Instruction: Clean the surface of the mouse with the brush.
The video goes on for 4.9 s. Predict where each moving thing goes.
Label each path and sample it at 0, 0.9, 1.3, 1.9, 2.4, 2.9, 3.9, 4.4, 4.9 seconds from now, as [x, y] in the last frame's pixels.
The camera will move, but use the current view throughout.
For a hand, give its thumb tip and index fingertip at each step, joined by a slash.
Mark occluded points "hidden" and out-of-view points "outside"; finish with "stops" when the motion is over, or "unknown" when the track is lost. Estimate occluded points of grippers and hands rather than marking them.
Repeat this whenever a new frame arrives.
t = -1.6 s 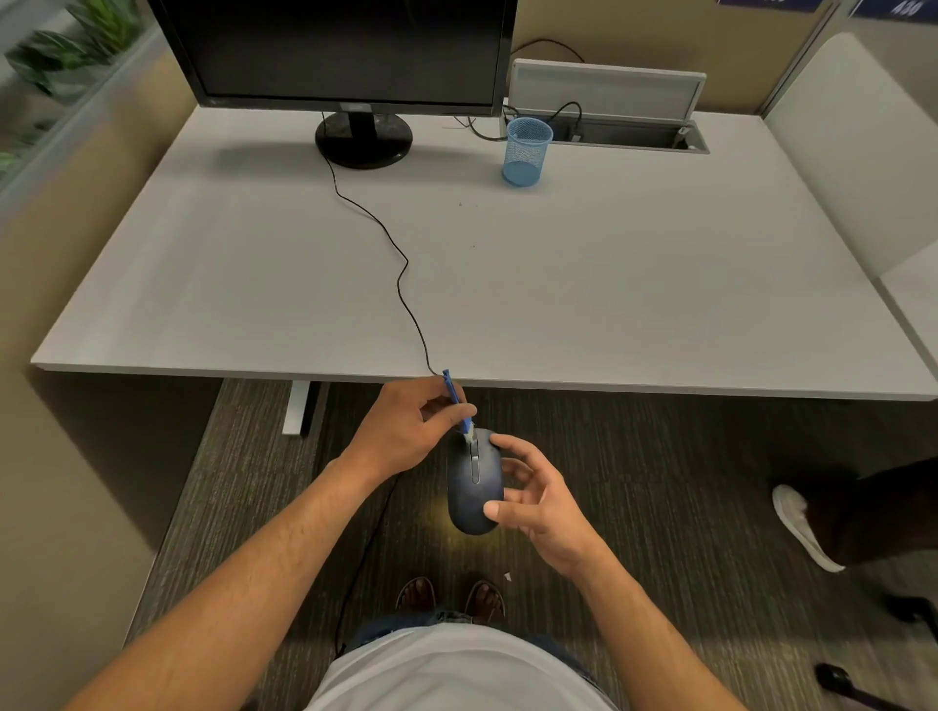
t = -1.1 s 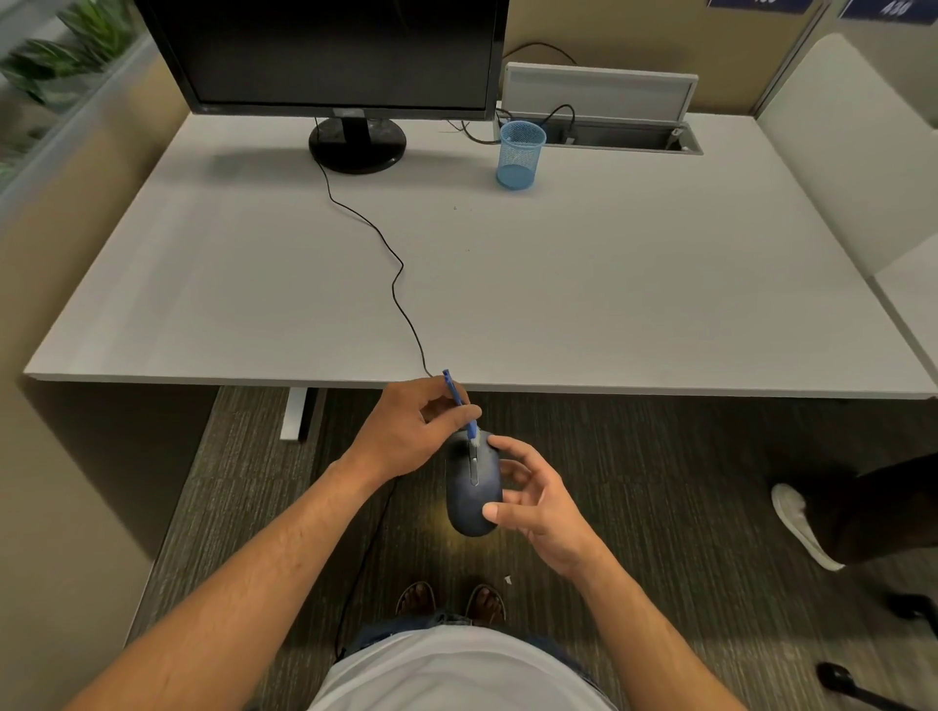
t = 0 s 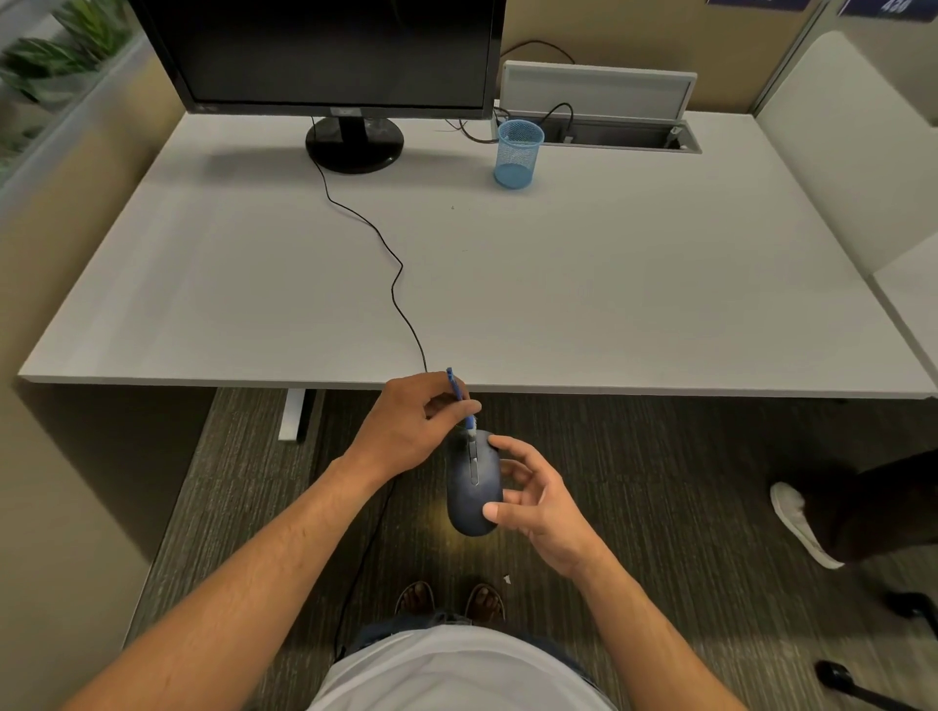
small blue brush: [462, 403] [465, 407] [468, 402] [460, 410] [462, 413] [462, 417] [459, 405] [469, 432] [470, 431]
left hand: [474, 404]/[472, 405] [471, 408]/[482, 406] [475, 406]/[485, 405] [469, 412]/[472, 414] [473, 412]/[467, 410] [473, 420]/[471, 423] [470, 405]/[465, 406] [478, 436]/[471, 434] [477, 434]/[473, 428]

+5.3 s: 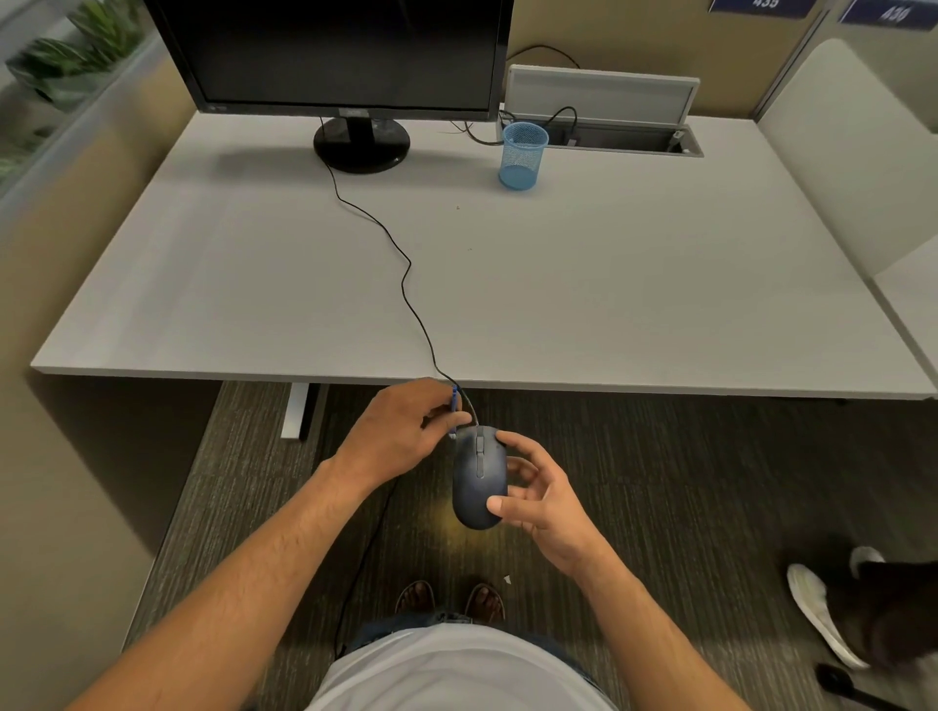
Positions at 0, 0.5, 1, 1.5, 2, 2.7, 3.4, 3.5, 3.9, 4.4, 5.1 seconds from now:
small blue brush: [454, 412] [472, 425] [467, 411] [446, 410] [447, 407] [462, 420] [466, 417] [467, 418] [465, 405] [461, 415] [469, 426]
left hand: [466, 411]/[456, 415] [483, 425]/[474, 424] [479, 412]/[472, 412] [460, 409]/[456, 419] [460, 405]/[456, 412] [472, 423]/[469, 423] [477, 418]/[476, 420] [478, 417]/[475, 419] [478, 408]/[479, 407] [472, 416]/[467, 416] [477, 426]/[475, 420]

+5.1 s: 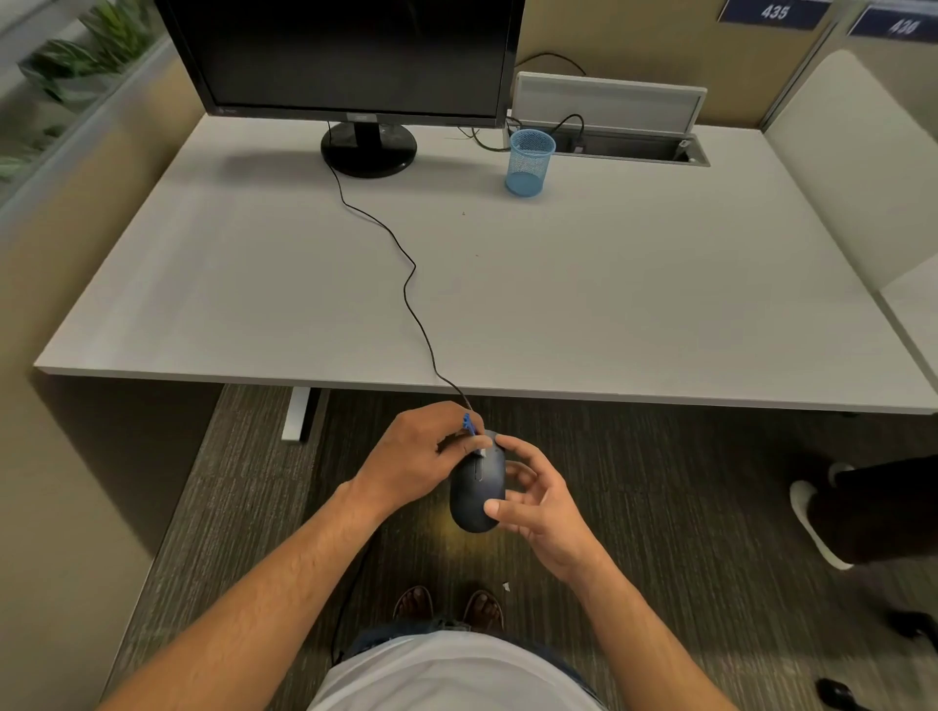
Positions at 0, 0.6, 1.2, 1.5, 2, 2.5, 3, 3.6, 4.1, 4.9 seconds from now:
small blue brush: [473, 435] [472, 431] [472, 425] [472, 416] [473, 422] [480, 452] [478, 437] [465, 398] [477, 438] [467, 399]
left hand: [482, 436]/[479, 429] [480, 432]/[478, 422] [483, 426]/[482, 426] [481, 411]/[478, 415] [480, 420]/[481, 419] [493, 459]/[490, 450] [488, 437]/[483, 435] [476, 399]/[476, 399] [490, 444]/[492, 439] [477, 400]/[477, 399]

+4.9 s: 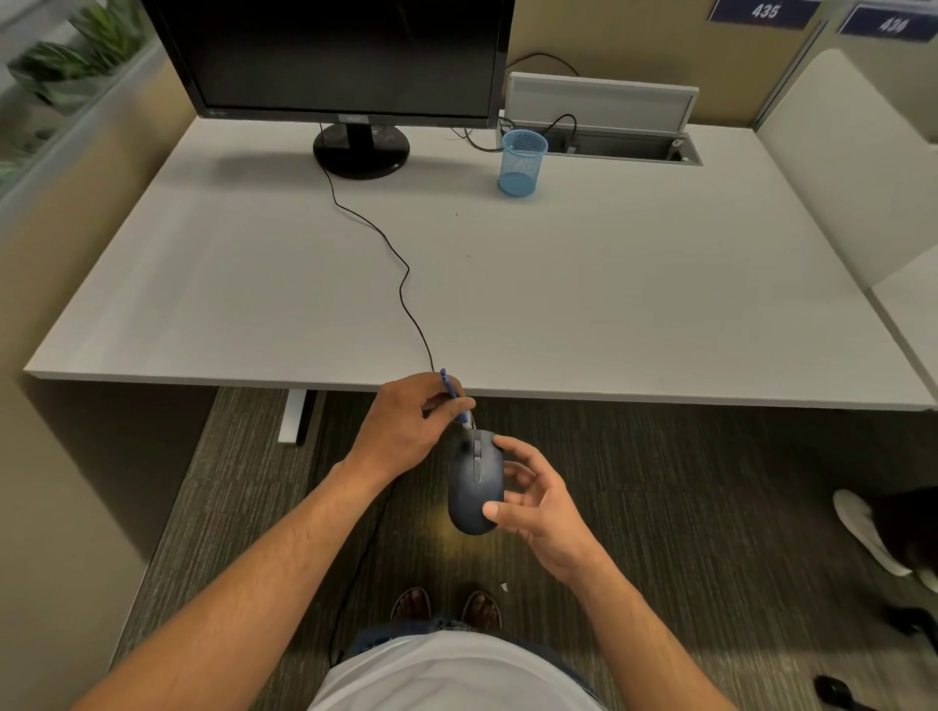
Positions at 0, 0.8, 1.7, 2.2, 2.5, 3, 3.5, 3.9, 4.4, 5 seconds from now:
dark gray wired mouse: [476, 482] [481, 486] [473, 492] [473, 488] [469, 493] [466, 497] [464, 501] [467, 497] [465, 499] [467, 488]
small blue brush: [457, 400] [478, 430] [477, 421] [470, 409] [461, 410] [466, 415] [467, 426] [463, 416] stops
left hand: [467, 401]/[467, 400] [489, 433]/[484, 430] [487, 420]/[476, 420] [483, 409]/[480, 414] [472, 409]/[464, 414] [478, 412]/[467, 416] [477, 421]/[469, 424] stops
right hand: [478, 509]/[490, 441] [483, 513]/[494, 445] [475, 520]/[486, 450] [474, 515]/[485, 446] [472, 521]/[483, 451] [469, 523]/[481, 454] [465, 526]/[477, 456] [468, 523]/[481, 453] [467, 526]/[479, 454] [468, 513]/[480, 444]

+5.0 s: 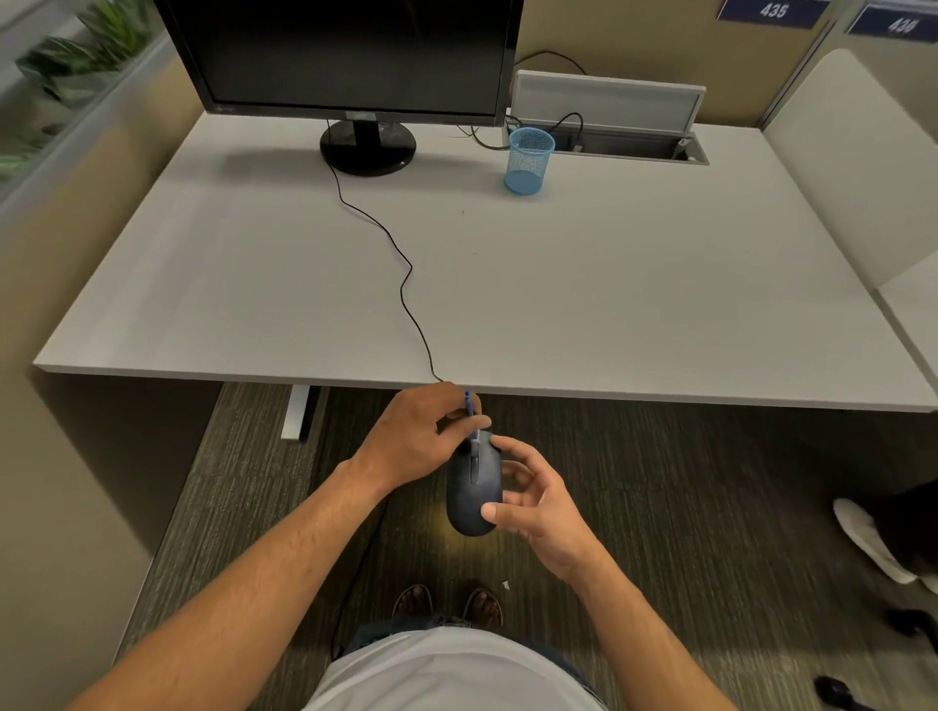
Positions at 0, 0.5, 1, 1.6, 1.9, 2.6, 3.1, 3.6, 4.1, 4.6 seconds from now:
small blue brush: [472, 415] [460, 394] [452, 381] [452, 397] [449, 387] [452, 385] [441, 386] [449, 396] [455, 386] [443, 398]
left hand: [483, 416]/[474, 415] [469, 394]/[469, 394] [456, 378]/[462, 367] [457, 393]/[464, 394] [454, 383]/[461, 383] [459, 379]/[463, 382] [447, 379]/[452, 381] [457, 391]/[462, 392] [463, 383]/[466, 386] [451, 392]/[456, 397]

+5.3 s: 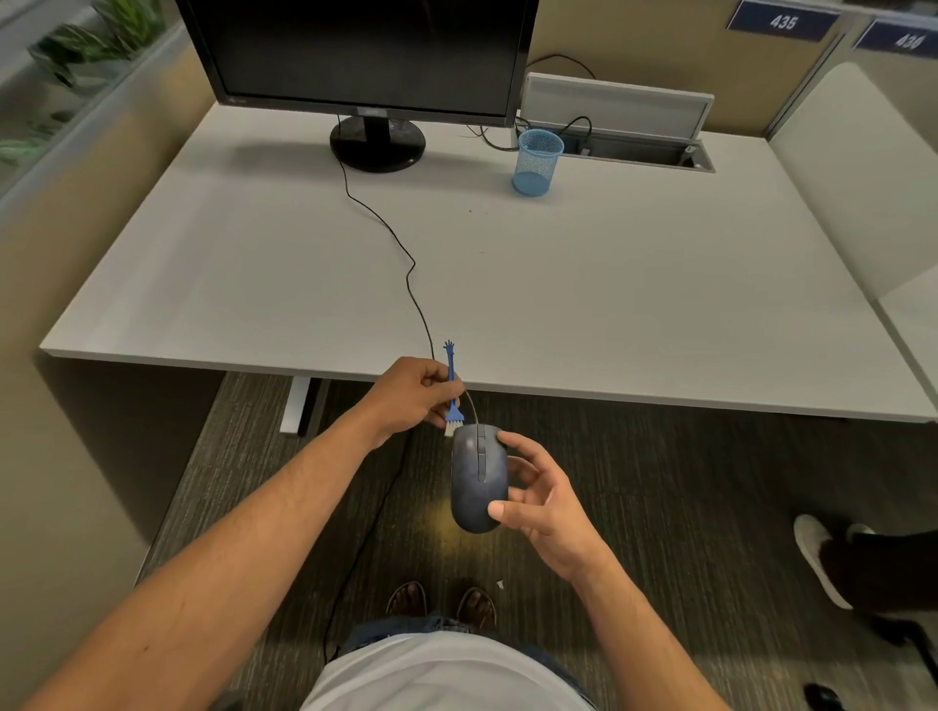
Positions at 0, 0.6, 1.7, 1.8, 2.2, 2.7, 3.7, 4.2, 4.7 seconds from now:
dark gray wired mouse: [479, 478] [484, 460] [492, 433] [492, 430] [499, 415] [497, 422] [514, 395] [515, 389] [513, 387]
small blue brush: [453, 388] [444, 370] [424, 395] [423, 397] [426, 409] [418, 382] [443, 420] [460, 430] [478, 440]
left hand: [460, 385]/[463, 390] [451, 366]/[453, 370] [432, 391]/[434, 389] [431, 391]/[434, 388] [434, 406]/[437, 400] [426, 379]/[426, 373] [456, 421]/[452, 409] [473, 432]/[468, 420] [490, 441]/[485, 429]
right hand: [483, 507]/[493, 437] [490, 490]/[498, 423] [496, 464]/[506, 402] [496, 460]/[506, 399] [501, 442]/[513, 382] [503, 451]/[510, 389] [519, 421]/[528, 363] [520, 413]/[530, 357] [518, 412]/[528, 356]

